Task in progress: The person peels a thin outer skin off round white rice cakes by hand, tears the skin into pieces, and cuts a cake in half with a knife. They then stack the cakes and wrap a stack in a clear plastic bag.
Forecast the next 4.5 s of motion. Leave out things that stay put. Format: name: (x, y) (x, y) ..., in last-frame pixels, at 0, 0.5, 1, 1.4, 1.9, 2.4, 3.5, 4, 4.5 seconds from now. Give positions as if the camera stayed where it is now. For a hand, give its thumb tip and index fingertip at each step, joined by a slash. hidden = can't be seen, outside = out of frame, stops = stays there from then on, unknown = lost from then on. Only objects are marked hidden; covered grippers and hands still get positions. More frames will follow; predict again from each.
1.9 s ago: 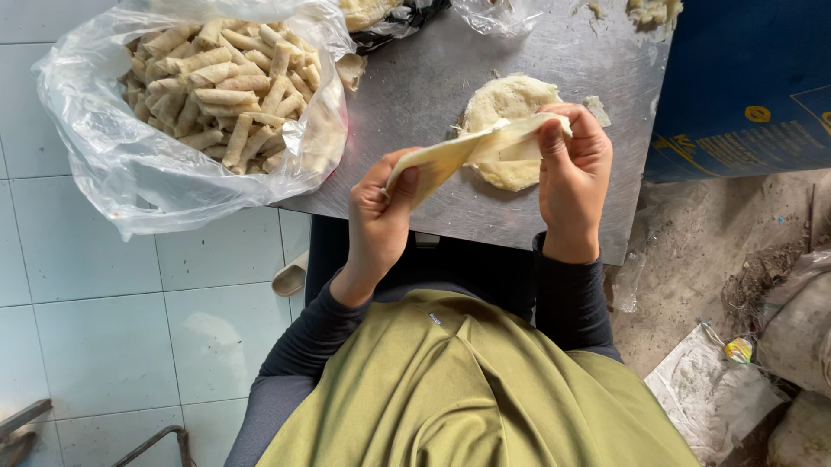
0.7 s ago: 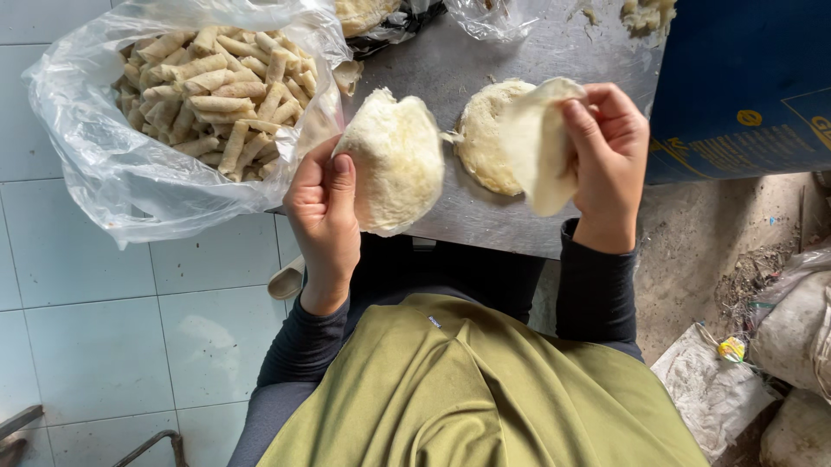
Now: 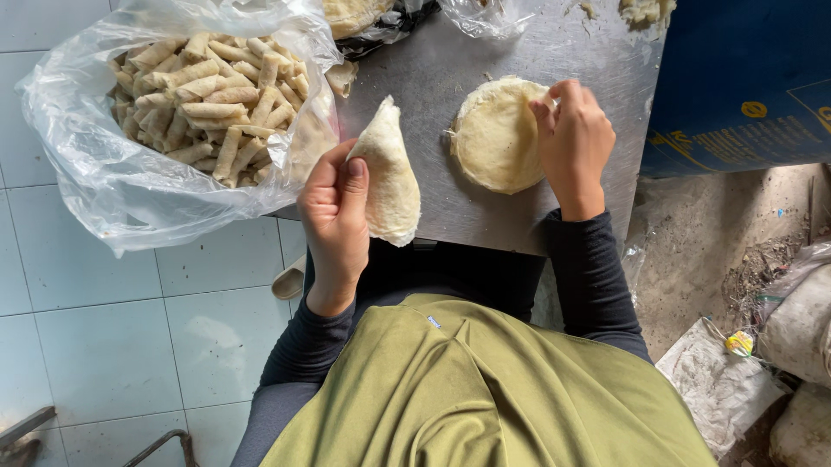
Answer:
bunch of thin round rice sheets: (387, 173) (451, 142) (420, 156) (423, 166) (430, 174) (445, 192) (442, 180) (406, 167) (371, 174)
thin round rice sheet: hidden hidden hidden hidden hidden hidden (492, 141) (548, 122) (525, 138)
left hand: (358, 162)/(369, 147) (419, 170)/(427, 129) (422, 178)/(427, 164) (425, 184)/(428, 165) (412, 167)/(430, 157) (443, 173)/(448, 162) (426, 162)/(433, 150) (349, 145)/(362, 134) (332, 149)/(342, 135)
right hand: (533, 99)/(556, 90) (446, 171)/(460, 148) (426, 202)/(445, 158) (459, 173)/(455, 167) (434, 182)/(451, 158) (447, 175)/(462, 149) (502, 127)/(500, 122) (642, 84)/(620, 100) (579, 76)/(566, 84)

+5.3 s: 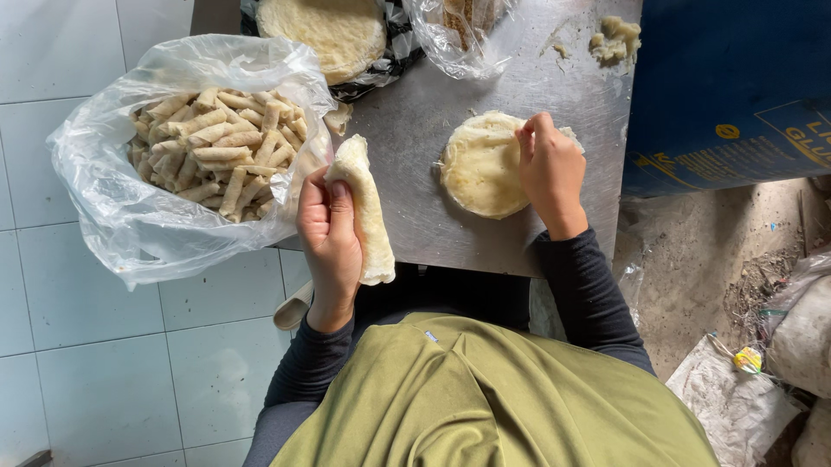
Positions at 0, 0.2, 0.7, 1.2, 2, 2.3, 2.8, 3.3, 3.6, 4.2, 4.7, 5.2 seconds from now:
bunch of thin round rice sheets: (366, 210) (380, 209) (439, 177) (411, 184) (427, 204) (422, 209) (403, 195) (427, 207) (420, 207) (422, 208) (427, 202) (428, 198)
left hand: (337, 183)/(349, 170) (353, 184)/(362, 172) (430, 202)/(420, 177) (405, 189)/(412, 184) (391, 190)/(410, 177) (432, 202)/(425, 186) (423, 200)/(410, 187) (436, 216)/(417, 180) (414, 207)/(409, 180) (416, 207)/(410, 176) (413, 209)/(412, 182) (422, 199)/(424, 182)
right hand: (521, 130)/(532, 133) (518, 129)/(535, 126) (439, 204)/(448, 191) (420, 234)/(428, 211) (457, 193)/(444, 179) (449, 197)/(439, 185) (435, 224)/(432, 203) (449, 216)/(446, 203) (446, 217)/(449, 204) (440, 218)/(443, 189) (441, 209)/(445, 191) (451, 202)/(448, 194)

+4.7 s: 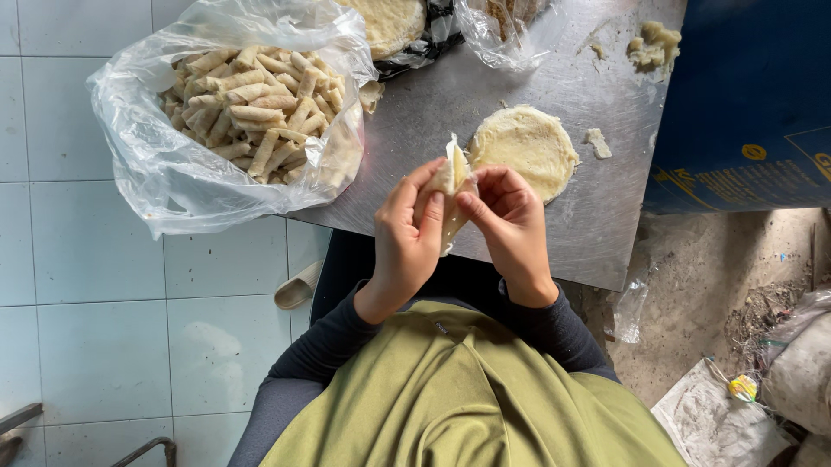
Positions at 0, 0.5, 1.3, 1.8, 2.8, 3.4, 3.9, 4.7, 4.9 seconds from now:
bunch of thin round rice sheets: (449, 188) (449, 185) (457, 199) (456, 186) (408, 160) (407, 162) (434, 177) (457, 184) (451, 182)
thin round rice sheet: hidden hidden hidden (504, 167) (580, 148) (520, 154) (543, 147) stops
left hand: (435, 194)/(437, 167) (443, 185)/(446, 169) (472, 221)/(450, 156) (447, 180)/(457, 161) (373, 164)/(390, 145) (375, 165)/(390, 143) (400, 160)/(426, 152) (442, 184)/(445, 155) (450, 182)/(448, 158)
right hand: (462, 197)/(468, 180) (473, 191)/(470, 183) (488, 172)/(480, 158) (514, 146)/(506, 144) (597, 117)/(593, 120) (540, 128)/(558, 131) (517, 164)/(544, 134) (484, 174)/(477, 159) (451, 198)/(462, 169)

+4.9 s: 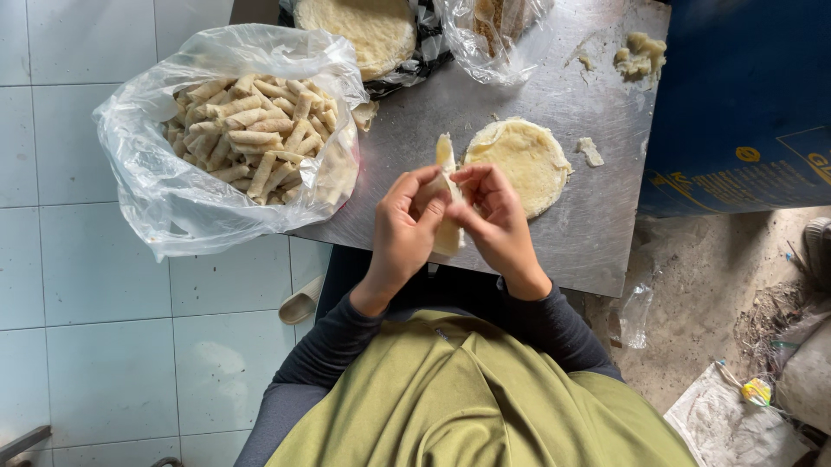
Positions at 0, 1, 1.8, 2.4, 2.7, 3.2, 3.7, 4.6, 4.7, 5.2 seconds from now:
bunch of thin round rice sheets: (447, 195) (437, 190) (448, 194) (443, 184) (457, 204) (444, 199) (379, 170) (401, 185) (413, 198) (445, 168)
thin round rice sheet: hidden hidden hidden hidden hidden (480, 203) (590, 183) (509, 171) (523, 167) (523, 167)
left hand: (446, 195)/(443, 171) (415, 177)/(425, 170) (450, 207)/(416, 161) (434, 178)/(430, 169) (459, 199)/(457, 170) (432, 178)/(438, 169) (365, 166)/(364, 148) (389, 176)/(391, 164) (400, 176)/(400, 164) (417, 194)/(457, 168)
right hand: (448, 210)/(457, 182) (492, 171)/(492, 163) (477, 194)/(483, 162) (484, 182)/(481, 175) (492, 172)/(481, 161) (488, 174)/(493, 170) (604, 124)/(602, 122) (534, 145)/(554, 138) (532, 150)/(562, 128) (455, 199)/(465, 180)

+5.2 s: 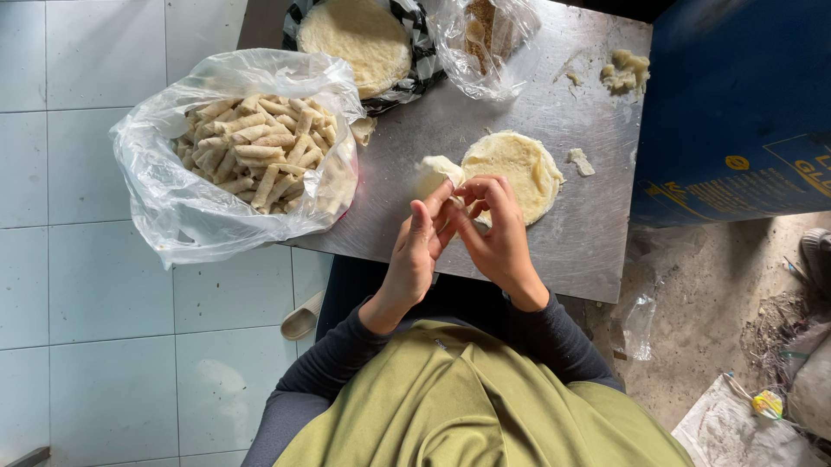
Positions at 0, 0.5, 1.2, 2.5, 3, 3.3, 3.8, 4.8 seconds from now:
bunch of thin round rice sheets: (441, 179) (457, 193) (450, 198) (414, 195) (389, 195) (383, 195) (418, 193) (506, 181)
thin round rice sheet: hidden hidden hidden (518, 188) (509, 175) (499, 180) (502, 182) hidden
left hand: (414, 204)/(453, 179) (429, 198)/(440, 181) (443, 196)/(446, 187) (386, 180)/(389, 176) (368, 183)/(375, 166) (370, 180)/(379, 168) (417, 185)/(425, 182) (474, 203)/(484, 205)
right hand: (451, 209)/(461, 190) (487, 193)/(482, 189) (477, 195)/(475, 182) (572, 158)/(561, 167) (552, 136)/(546, 133) (530, 144)/(536, 148) (528, 152)/(550, 140) (543, 204)/(530, 202)

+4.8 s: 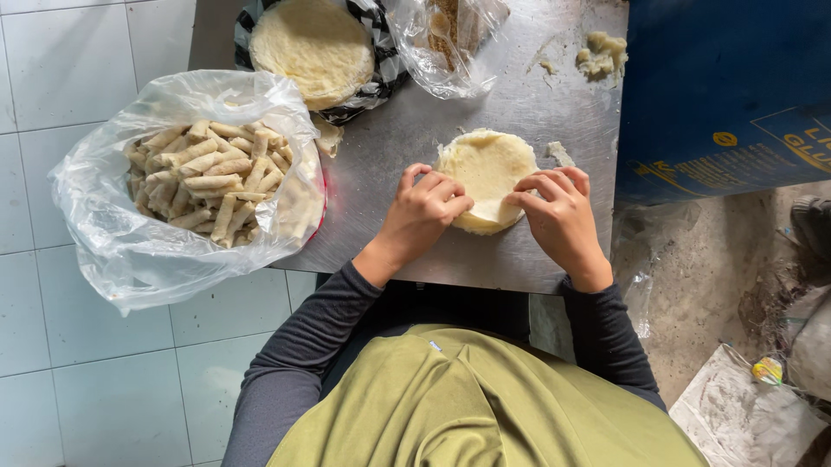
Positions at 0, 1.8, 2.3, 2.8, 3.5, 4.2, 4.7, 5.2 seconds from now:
kitchen knife: hidden hidden (574, 107) (513, 186) (500, 191) (489, 201) stops
left hand: (455, 205)/(465, 205) (426, 226)/(402, 189) (452, 210)/(452, 174) (468, 216)/(471, 207) (470, 219)/(484, 190) (440, 193)/(505, 166) (438, 188)/(508, 165) (447, 185)/(512, 163)

